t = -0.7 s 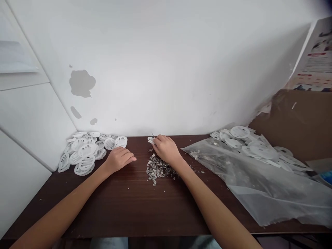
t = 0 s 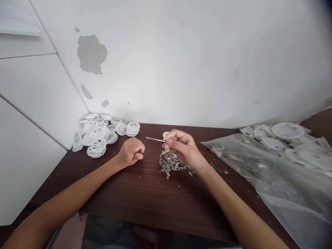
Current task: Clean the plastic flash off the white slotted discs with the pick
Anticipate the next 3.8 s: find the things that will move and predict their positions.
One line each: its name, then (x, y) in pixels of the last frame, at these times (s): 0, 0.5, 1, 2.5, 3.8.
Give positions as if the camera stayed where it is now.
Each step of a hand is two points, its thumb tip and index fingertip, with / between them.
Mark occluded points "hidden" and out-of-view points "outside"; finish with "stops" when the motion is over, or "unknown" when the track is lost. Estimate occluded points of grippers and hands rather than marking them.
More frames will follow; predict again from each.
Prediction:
thin metal pick: (158, 140) (152, 155) (152, 154) (153, 155) (169, 132)
left hand: (140, 157)/(141, 154) (140, 157)/(141, 153) (140, 157)/(142, 153) (140, 157)/(143, 151) (148, 147)/(149, 146)
right hand: (165, 137)/(163, 136) (158, 153)/(158, 153) (158, 153)/(158, 153) (161, 152)/(161, 152) (171, 139)/(169, 139)

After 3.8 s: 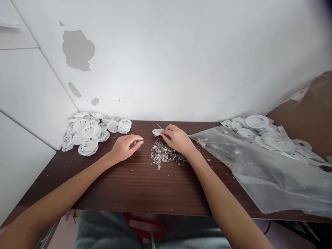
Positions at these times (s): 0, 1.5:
white slotted plastic disc: (158, 132) (148, 151)
thin metal pick: (160, 127) (159, 136)
left hand: (141, 142)/(142, 141) (143, 152)/(147, 150)
right hand: (162, 134)/(160, 134) (160, 127)/(158, 137)

